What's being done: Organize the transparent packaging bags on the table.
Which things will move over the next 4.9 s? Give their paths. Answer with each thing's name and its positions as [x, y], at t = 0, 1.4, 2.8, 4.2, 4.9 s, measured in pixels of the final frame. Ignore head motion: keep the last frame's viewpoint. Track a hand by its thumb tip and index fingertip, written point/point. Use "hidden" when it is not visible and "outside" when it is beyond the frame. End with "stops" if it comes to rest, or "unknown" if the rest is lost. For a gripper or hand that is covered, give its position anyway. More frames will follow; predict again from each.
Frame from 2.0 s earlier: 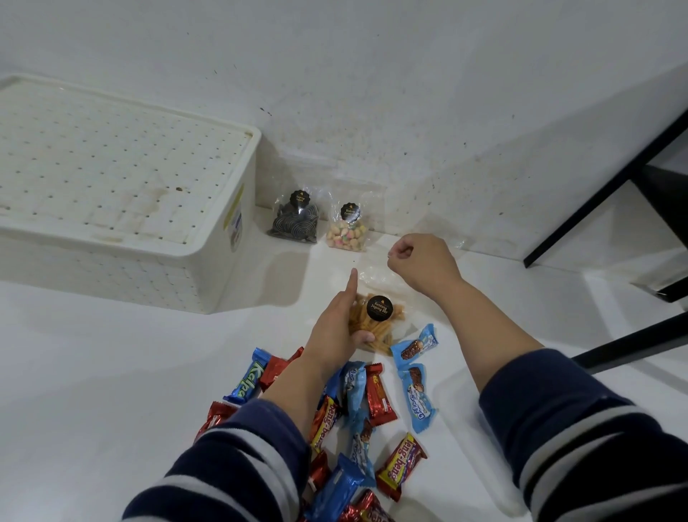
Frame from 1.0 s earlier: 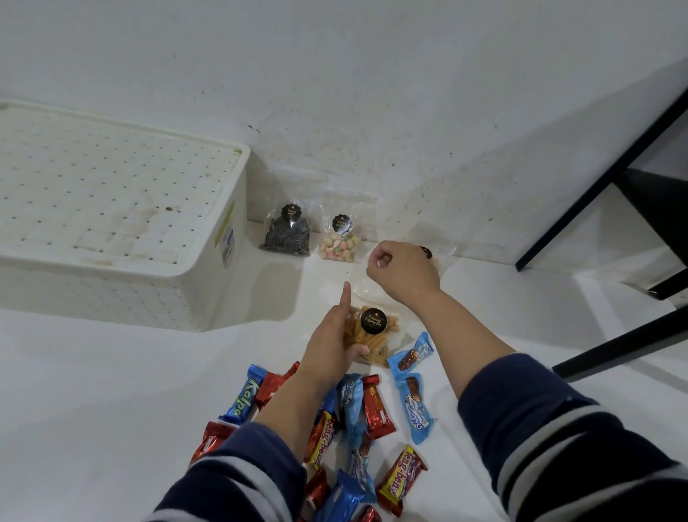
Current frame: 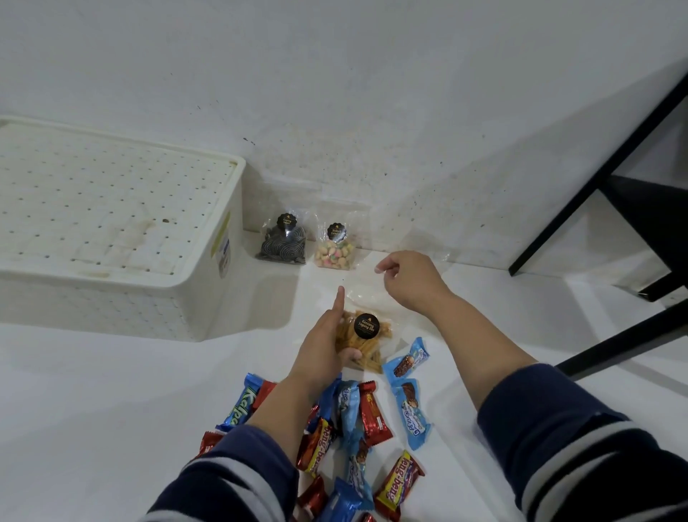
clear bag of orange snack sticks: [364, 335] [364, 320] [395, 256] [388, 256] [388, 256]
clear bag of pale nuts: [418, 265] [418, 265] [440, 280] [363, 338] [362, 338]
left hand: [358, 352]/[340, 286] [369, 292]/[364, 283] [396, 263]/[383, 235] [354, 347]/[352, 285] [354, 349]/[344, 283]
right hand: [393, 273]/[376, 270] [385, 281]/[382, 284] [454, 286]/[460, 275] [407, 296]/[401, 300] [394, 296]/[392, 297]

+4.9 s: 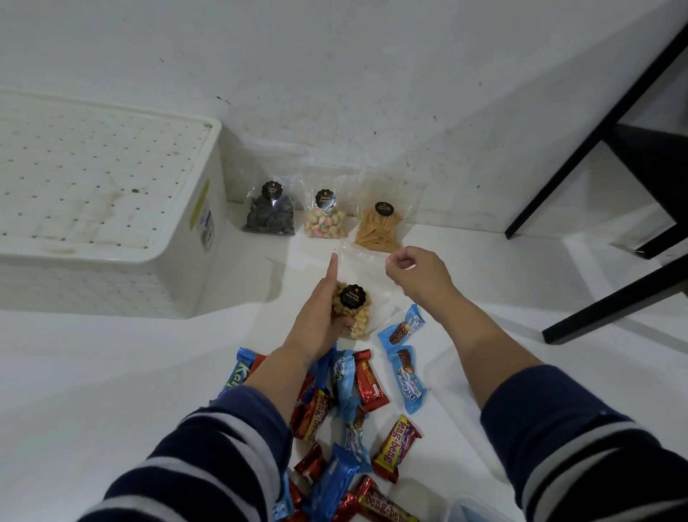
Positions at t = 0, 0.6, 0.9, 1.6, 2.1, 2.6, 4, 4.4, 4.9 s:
left hand: [347, 318]/[334, 252] [348, 316]/[341, 252] [347, 320]/[342, 254] [351, 324]/[348, 257] [351, 323]/[349, 257] [348, 321]/[346, 256] [356, 259]/[358, 262] [356, 260]/[357, 261] [338, 309]/[352, 264]
right hand: [387, 263]/[385, 264] [381, 262]/[379, 265] [376, 260]/[376, 261] [371, 258]/[370, 259] [367, 255]/[365, 258] [371, 262]/[364, 251] [368, 266]/[367, 272] [374, 259]/[370, 265] [411, 281]/[416, 271]

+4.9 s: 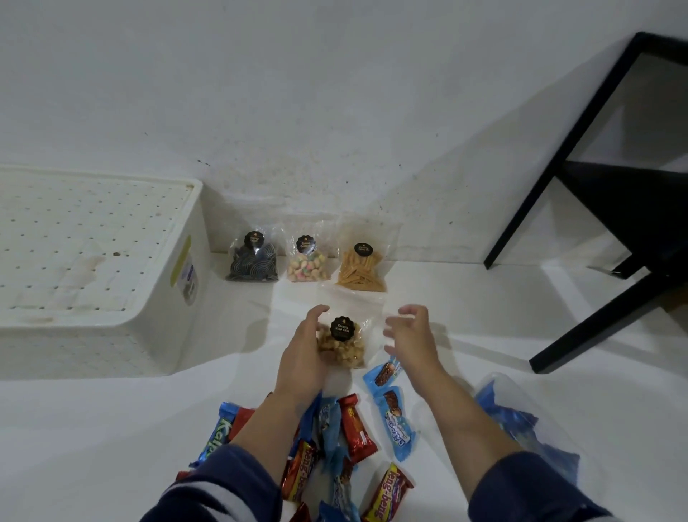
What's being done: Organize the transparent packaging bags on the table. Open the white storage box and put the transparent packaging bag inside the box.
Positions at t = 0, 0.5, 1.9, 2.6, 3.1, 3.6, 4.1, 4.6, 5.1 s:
clear bag of pale nuts: [344, 339] [409, 273] [412, 268] stops
white perforated box lid: [62, 242] [62, 242] [62, 242] [127, 252] [119, 254] [54, 263] outside outside outside
left hand: [321, 353]/[332, 307] [391, 285]/[400, 244] [102, 388]/[113, 323] outside outside outside outside outside outside
right hand: [391, 320]/[395, 309] [428, 279]/[431, 244] [217, 398]/[224, 340] [100, 254]/[155, 221] [63, 238]/[152, 202] outside/[80, 198] outside outside outside

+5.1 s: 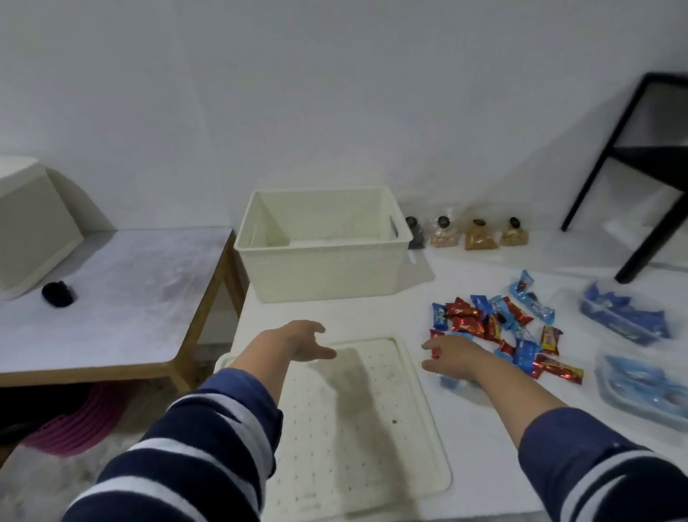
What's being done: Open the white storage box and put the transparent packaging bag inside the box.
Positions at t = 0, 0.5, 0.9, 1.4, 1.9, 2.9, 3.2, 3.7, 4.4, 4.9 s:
clear bag of dark snacks: [414, 232] [414, 232] [414, 232] [412, 234] [423, 191] [285, 230] [278, 236] stops
clear bag of pastel candies: [444, 231] [444, 231] [444, 231] [441, 231] [455, 187] [317, 222] [304, 238] stops
left hand: [335, 352]/[321, 328] [464, 256]/[451, 245] [427, 231]/[416, 213] [416, 235]/[407, 215] [424, 194]/[413, 162] [269, 224]/[280, 206] [266, 240]/[267, 211] [284, 225]/[284, 225] [437, 214]/[438, 209] [479, 236]/[465, 219]
right hand: [422, 362]/[422, 344] [486, 275]/[483, 266] [464, 228]/[459, 218] [445, 236]/[448, 208] [456, 193]/[468, 157] [323, 221]/[324, 193] [311, 241]/[310, 214] [333, 222]/[328, 215] [477, 215]/[471, 211] [524, 229]/[521, 219]

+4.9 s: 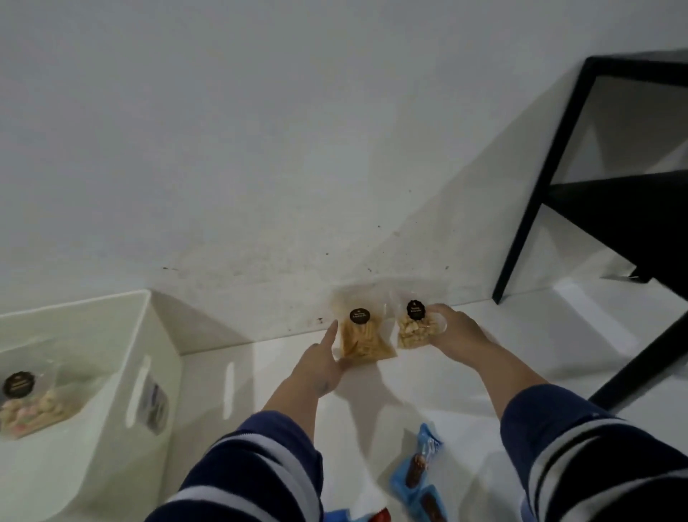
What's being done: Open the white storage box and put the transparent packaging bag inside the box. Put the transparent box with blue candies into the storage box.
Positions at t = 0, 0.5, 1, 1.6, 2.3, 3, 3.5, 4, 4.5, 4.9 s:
clear bag of orange snack sticks: [363, 334] [363, 337] [264, 299] outside [59, 390] stops
clear bag of pale nuts: [416, 325] [412, 333] [337, 293] [26, 343] [130, 372] [118, 382] [126, 363] stops
left hand: [351, 353]/[334, 317] [363, 360]/[343, 311] [261, 330]/[222, 253] outside [46, 422]/[7, 339] outside/[7, 367] outside/[71, 460] outside outside outside/[533, 509]
right hand: [425, 335]/[424, 309] [415, 338]/[424, 293] [341, 296]/[358, 225] [1, 355]/outside [126, 367]/[122, 310] [60, 383]/[80, 343] outside/[80, 513] outside outside outside

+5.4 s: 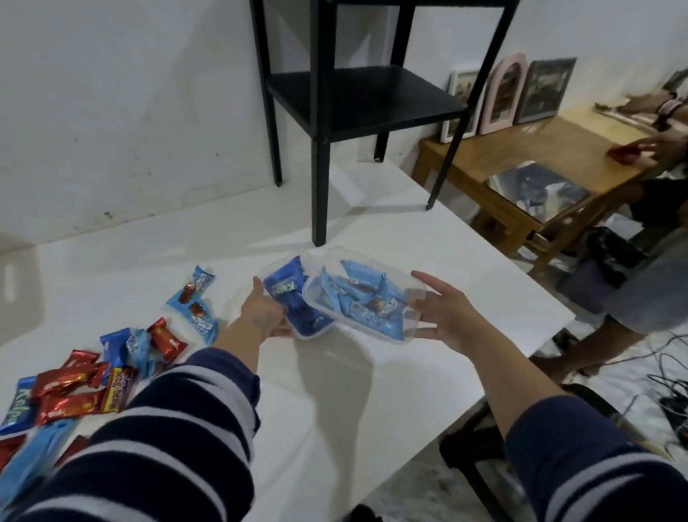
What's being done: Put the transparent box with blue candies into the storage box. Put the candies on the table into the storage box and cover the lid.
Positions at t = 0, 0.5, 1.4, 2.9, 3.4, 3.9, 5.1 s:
clear tub of light blue candies: [363, 298] [314, 288] [241, 294] outside outside outside outside
clear tub of dark blue candies: [295, 298] [311, 321] [259, 331] outside outside outside hidden
left hand: [265, 276]/[284, 290] [291, 284]/[251, 273] [223, 291]/[158, 274] outside outside outside outside/[29, 433]
right hand: [407, 304]/[408, 278] [346, 296]/[357, 283] [250, 288]/[254, 240] outside outside outside [107, 464]/[145, 374]

